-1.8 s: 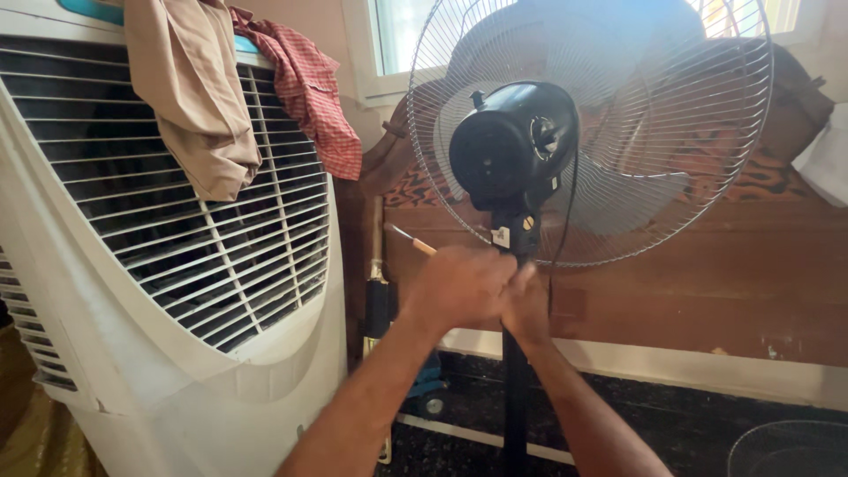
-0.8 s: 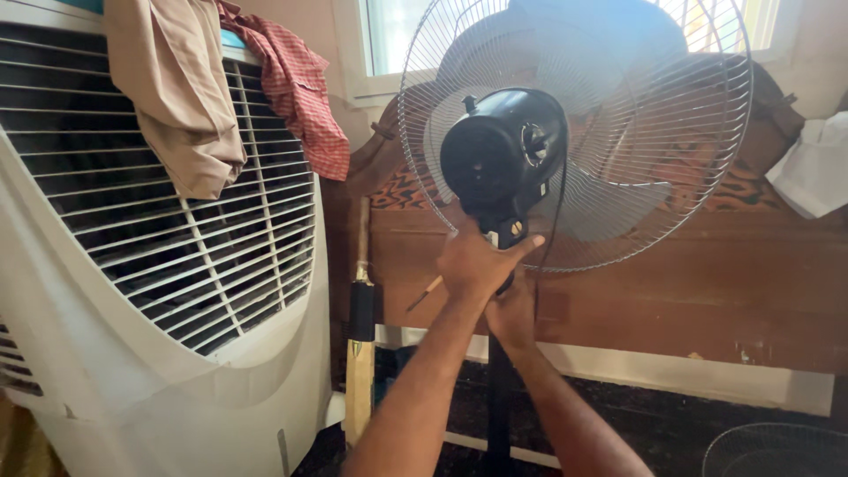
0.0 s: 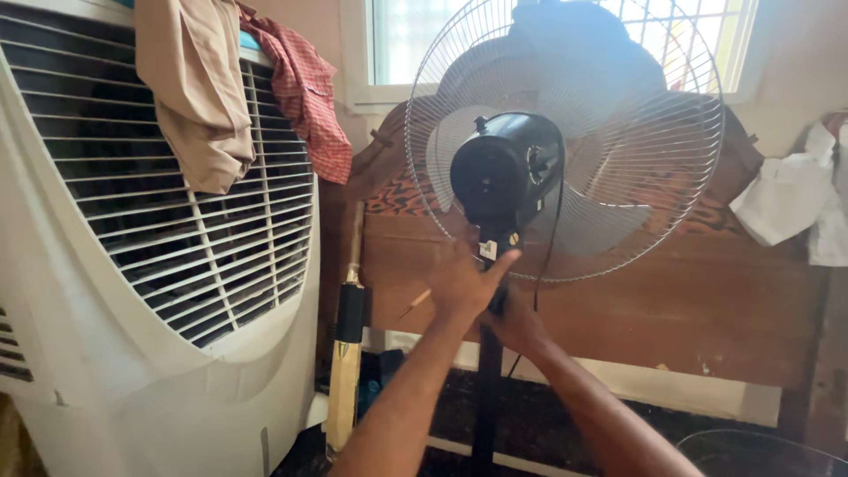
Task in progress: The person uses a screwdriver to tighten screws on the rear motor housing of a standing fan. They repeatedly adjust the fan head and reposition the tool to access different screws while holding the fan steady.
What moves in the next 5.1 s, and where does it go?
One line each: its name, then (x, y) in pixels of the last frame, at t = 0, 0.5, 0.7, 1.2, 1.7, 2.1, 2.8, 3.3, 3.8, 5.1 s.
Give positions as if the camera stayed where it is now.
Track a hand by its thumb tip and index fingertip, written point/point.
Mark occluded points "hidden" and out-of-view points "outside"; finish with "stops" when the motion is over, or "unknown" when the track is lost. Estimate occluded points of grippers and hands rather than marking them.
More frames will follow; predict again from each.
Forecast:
blue-handled screwdriver: (427, 294) (492, 337) (518, 332) (560, 268) (556, 252) (561, 245) (552, 251) (558, 254) stops
left hand: (515, 257)/(468, 243) (576, 429)/(547, 399) (584, 445)/(553, 405) (510, 272)/(469, 230) (519, 269)/(493, 237) (513, 265)/(489, 239) (512, 264)/(492, 241) (511, 271)/(472, 225) (513, 269)/(477, 230) (512, 270)/(481, 231)
right hand: (480, 309)/(491, 284) (521, 316)/(502, 340) (521, 330)/(508, 343) (573, 278)/(558, 259) (568, 272)/(544, 242) (578, 297)/(555, 230) (570, 270)/(543, 238) (566, 259)/(567, 255) (557, 261)/(563, 259) (562, 267)/(566, 262)

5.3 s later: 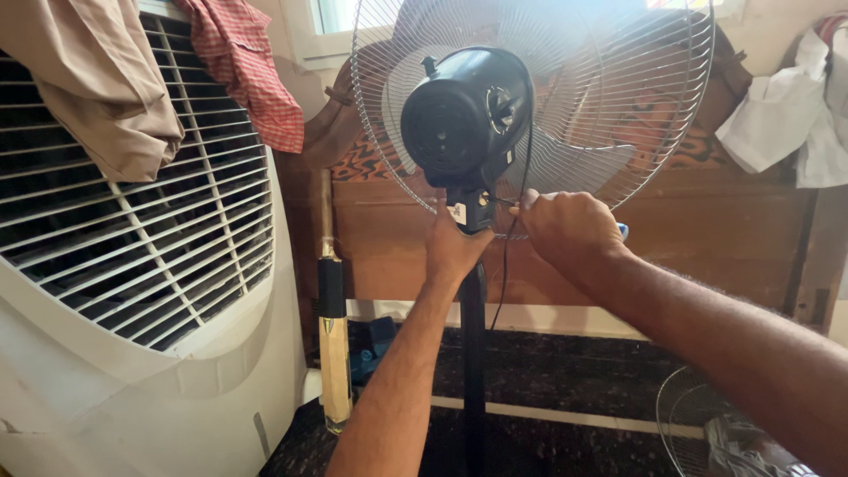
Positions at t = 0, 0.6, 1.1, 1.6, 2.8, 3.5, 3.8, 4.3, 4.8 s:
blue-handled screwdriver: (541, 212) (540, 213) (541, 211) (549, 200) (537, 109) (534, 110) (536, 97) (453, 32) (457, 44)
left hand: (489, 230)/(445, 183) (490, 229)/(449, 187) (491, 228)/(451, 185) (494, 229)/(451, 184) (492, 229)/(450, 186) (492, 229)/(459, 197) (490, 230)/(460, 199) (494, 231)/(457, 205) (492, 231)/(459, 208)
right hand: (541, 221)/(546, 215) (535, 217)/(548, 215) (522, 218)/(546, 217) (529, 213)/(560, 204) (510, 103)/(531, 115) (514, 121)/(511, 84) (510, 98)/(515, 79) (426, 39)/(454, 42) (422, 52)/(455, 58)

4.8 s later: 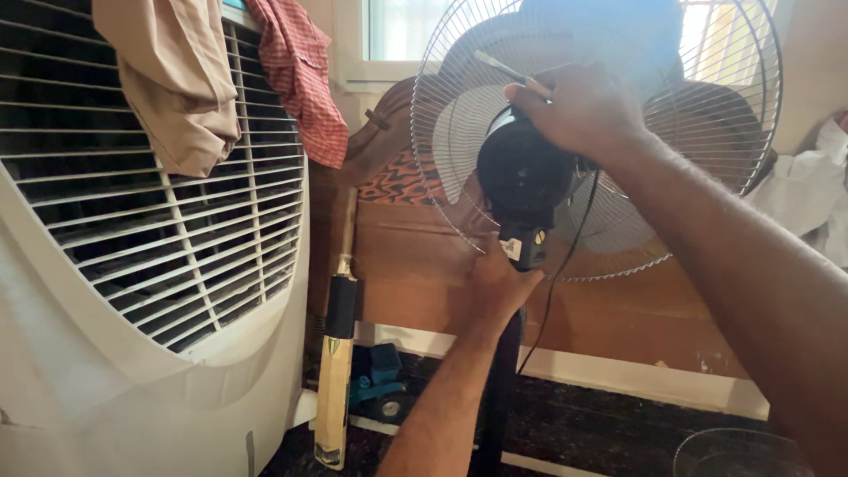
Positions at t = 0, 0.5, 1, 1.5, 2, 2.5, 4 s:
blue-handled screwdriver: (541, 90) (639, 112) (634, 262) (626, 264) (620, 256) (610, 257) (607, 260)
left hand: (539, 271)/(505, 243) (540, 270)/(508, 232) (546, 269)/(519, 230) (543, 268)/(512, 229) (545, 270)/(512, 231) (544, 271)/(503, 222) (541, 272)/(496, 221)
right hand: (508, 93)/(533, 102) (610, 95)/(623, 128) (624, 278)/(640, 270) (646, 281)/(619, 254) (626, 275)/(591, 235) (620, 279)/(594, 242) (606, 270)/(625, 267)

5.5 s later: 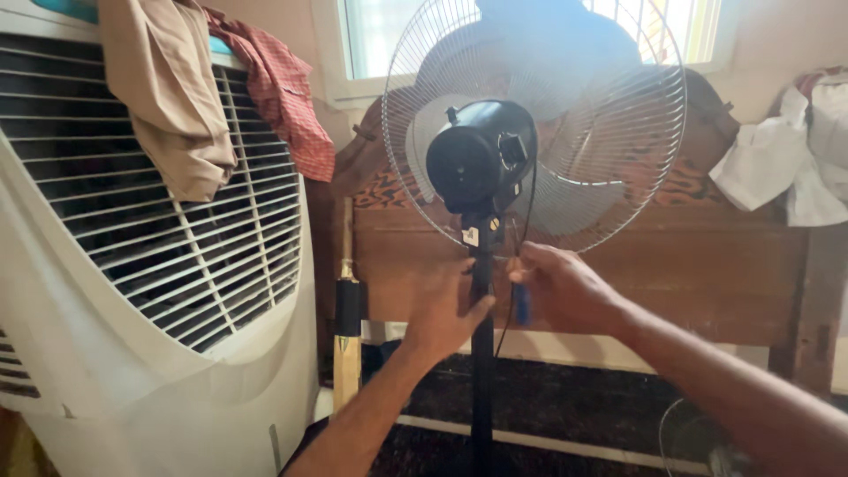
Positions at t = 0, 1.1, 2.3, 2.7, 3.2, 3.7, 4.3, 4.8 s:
blue-handled screwdriver: (519, 272) (410, 177) (389, 194) (387, 190) (403, 194) (392, 185) (400, 188) (408, 184)
left hand: (489, 298)/(471, 259) (397, 189)/(389, 169) (388, 196)/(384, 183) (392, 198)/(388, 183) (410, 209)/(400, 191) (401, 184)/(392, 176) (409, 191)/(393, 183) (412, 192)/(395, 185)
right hand: (522, 275)/(519, 273) (463, 282)/(471, 268) (465, 284)/(472, 281) (463, 284)/(470, 276) (461, 284)/(468, 274) (462, 284)/(469, 284) stops

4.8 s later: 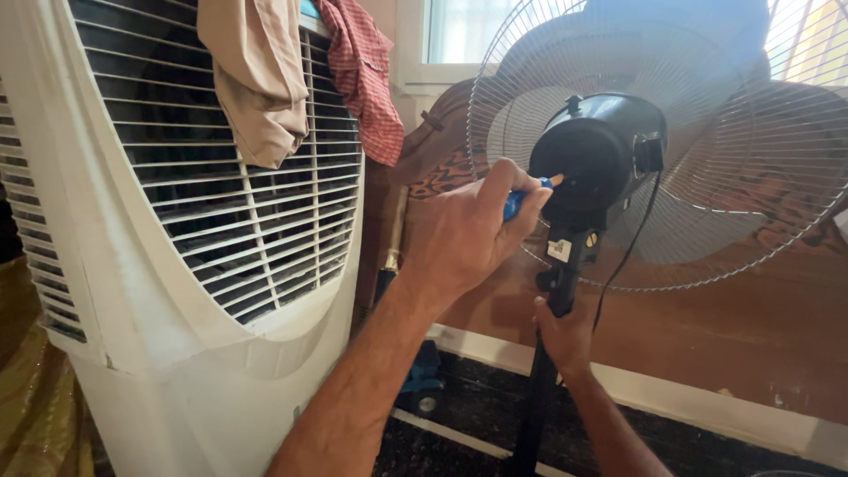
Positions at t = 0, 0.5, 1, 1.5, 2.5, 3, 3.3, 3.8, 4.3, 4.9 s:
blue-handled screwdriver: (538, 187) (536, 185) (519, 182) (548, 173) (538, 174) (525, 158) (513, 178) (505, 191) (524, 184) (542, 184)
left hand: (542, 196)/(519, 186) (556, 153)/(546, 157) (514, 134)/(530, 129) (487, 140)/(509, 191) (486, 131)/(511, 184) (523, 150)/(511, 135) (519, 183)/(499, 167) (523, 188)/(498, 181) (530, 166)/(540, 154) (471, 146)/(496, 214)
right hand: (539, 298)/(541, 302) (538, 300)/(548, 290) (536, 300)/(545, 286) (538, 298)/(544, 285) (538, 302)/(541, 299) (536, 300)/(539, 312) (537, 302)/(544, 303) (536, 301)/(541, 312) (535, 299)/(544, 292) (535, 299)/(545, 287)

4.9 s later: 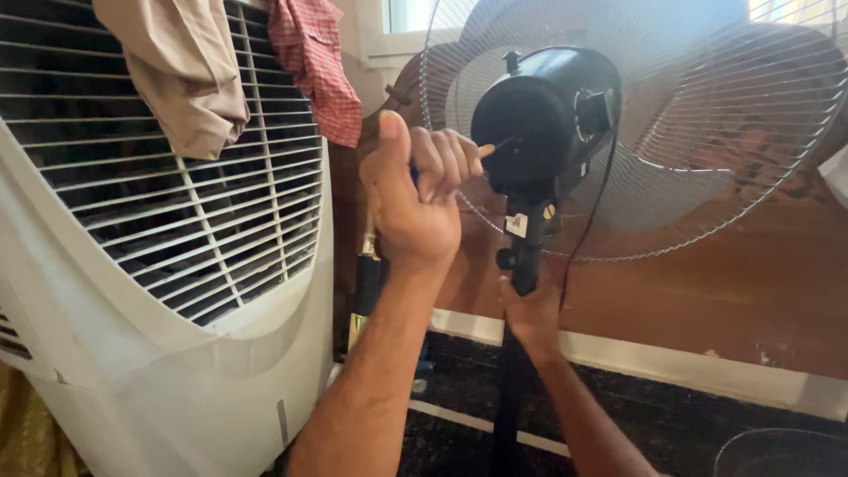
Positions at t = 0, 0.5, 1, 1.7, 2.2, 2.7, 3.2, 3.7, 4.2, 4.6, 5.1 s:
blue-handled screwdriver: (469, 156) (483, 170) (459, 203) (525, 264) (604, 258) (619, 257) (608, 238) (609, 229) (602, 232) (608, 226) (610, 230)
left hand: (379, 117)/(423, 194) (437, 153)/(461, 184) (429, 218)/(445, 196) (513, 301)/(505, 277) (553, 273)/(508, 232) (562, 250)/(506, 203) (552, 256)/(501, 202) (550, 259)/(507, 223) stops
right hand: (502, 278)/(512, 265) (506, 280)/(517, 268) (505, 281)/(517, 270) (564, 261)/(534, 257) (603, 269)/(599, 257) (614, 269)/(617, 232) (609, 254)/(603, 227) (628, 247)/(599, 215) (617, 250)/(597, 217) (644, 243)/(600, 210) (609, 238)/(635, 238)

